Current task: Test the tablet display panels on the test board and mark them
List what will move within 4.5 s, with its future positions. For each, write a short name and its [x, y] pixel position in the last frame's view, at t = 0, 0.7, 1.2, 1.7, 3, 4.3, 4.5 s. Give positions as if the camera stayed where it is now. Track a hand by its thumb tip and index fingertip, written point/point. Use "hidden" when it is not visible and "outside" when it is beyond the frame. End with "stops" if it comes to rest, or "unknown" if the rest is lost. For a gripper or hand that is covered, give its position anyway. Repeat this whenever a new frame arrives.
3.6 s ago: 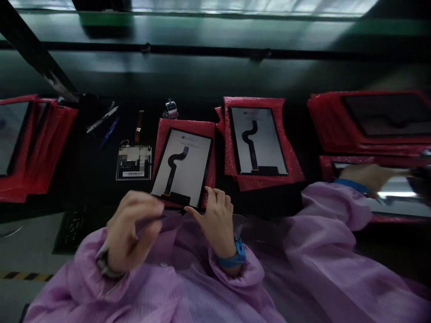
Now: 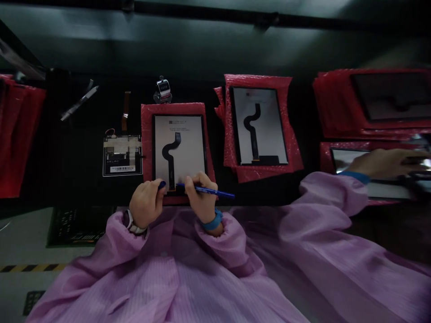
blue marker pen: [206, 190] [217, 200] [216, 226] [198, 208] [100, 127] stops
test board's orange ribbon cable: [126, 111] [126, 111] [126, 111] [126, 111] hidden [140, 126] [141, 134]
left hand: [162, 189]/[165, 184] [175, 206]/[181, 196] [180, 231]/[178, 234] [168, 218]/[170, 227] [133, 121]/[125, 101] [146, 123]/[147, 133] [149, 132]/[149, 139]
right hand: [186, 177]/[193, 190] [201, 186]/[207, 199] [180, 217]/[156, 206] [189, 196]/[149, 195] [165, 156]/[162, 139] [165, 142]/[155, 144] [163, 144]/[160, 158]

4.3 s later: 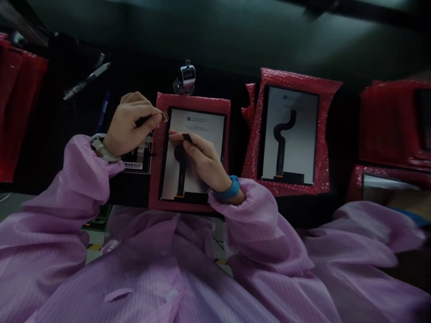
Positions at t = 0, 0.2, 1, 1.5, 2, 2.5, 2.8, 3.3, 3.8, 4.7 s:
test board's orange ribbon cable: [154, 118] [153, 127] [154, 139] [155, 140] [157, 145] [158, 146] stops
left hand: [163, 116]/[161, 127] [163, 126]/[161, 134] [163, 139]/[155, 145] [164, 141]/[157, 149] [164, 144]/[158, 152] [168, 147]/[160, 155] [167, 146]/[159, 154] [167, 148]/[160, 155] [166, 147]/[157, 154] [167, 147]/[162, 155]
right hand: [181, 141]/[168, 140] [182, 145]/[172, 158] [193, 160]/[179, 160] [182, 151]/[177, 162] [176, 151]/[174, 159] [172, 154]/[172, 160] stops

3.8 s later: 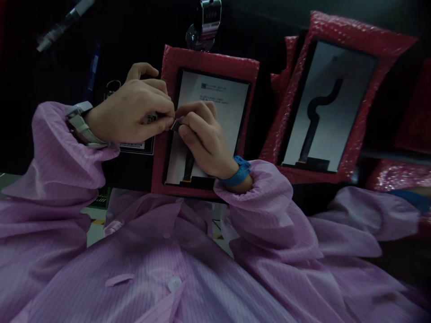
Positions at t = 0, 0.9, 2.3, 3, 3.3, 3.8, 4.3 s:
tablet display panel with black flex cable: [207, 129] [207, 129] [207, 129] [207, 129] [207, 129] [221, 135] [149, 124]
test board's orange ribbon cable: [166, 118] [167, 119] [147, 105] [147, 105] [147, 105] [147, 105] hidden
left hand: [173, 121]/[160, 130] [173, 122]/[167, 132] [101, 111]/[121, 120] [150, 155]/[145, 130] [146, 155]/[144, 131] [164, 170]/[162, 148] [73, 68]/[101, 31]
right hand: [181, 128]/[176, 138] [182, 128]/[176, 136] [227, 118]/[215, 106] [219, 178]/[221, 166] [217, 180]/[222, 166] [223, 187]/[238, 166] [129, 210]/[143, 152]

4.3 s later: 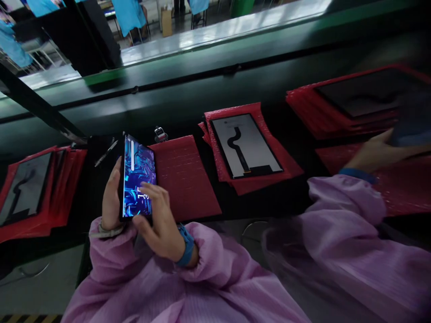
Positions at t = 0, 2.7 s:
tablet display panel with black flex cable: [139, 178] [160, 170]
left hand: [118, 170]/[125, 158] [131, 180]/[139, 175]
right hand: [135, 212]/[139, 188] [186, 143]/[185, 131]

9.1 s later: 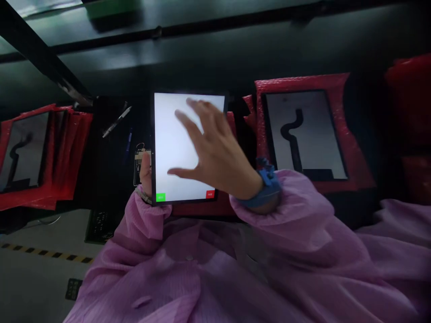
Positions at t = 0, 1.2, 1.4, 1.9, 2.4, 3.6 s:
tablet display panel with black flex cable: [188, 147] [201, 159] [207, 161] [207, 176] [204, 176] [214, 153]
left hand: [144, 151]/[170, 144] [203, 163]/[204, 142] [213, 165]/[214, 140] [160, 181]/[161, 169] [160, 182]/[167, 169] [175, 188]/[177, 173]
right hand: [165, 163]/[170, 119] [213, 142]/[194, 116] [225, 151]/[198, 123] [238, 149]/[209, 121] [234, 150]/[206, 130] [243, 134]/[244, 121]

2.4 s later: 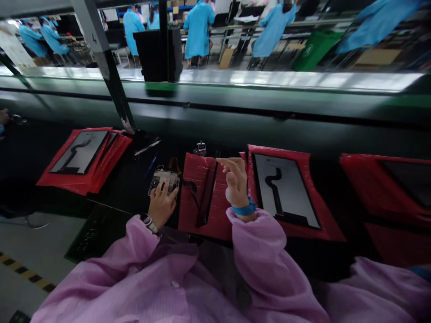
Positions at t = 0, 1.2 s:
tablet display panel with black flex cable: [209, 191] [218, 183]
left hand: [171, 197]/[178, 189] [182, 204]/[187, 192]
right hand: [231, 174]/[214, 161] [241, 173]/[242, 165]

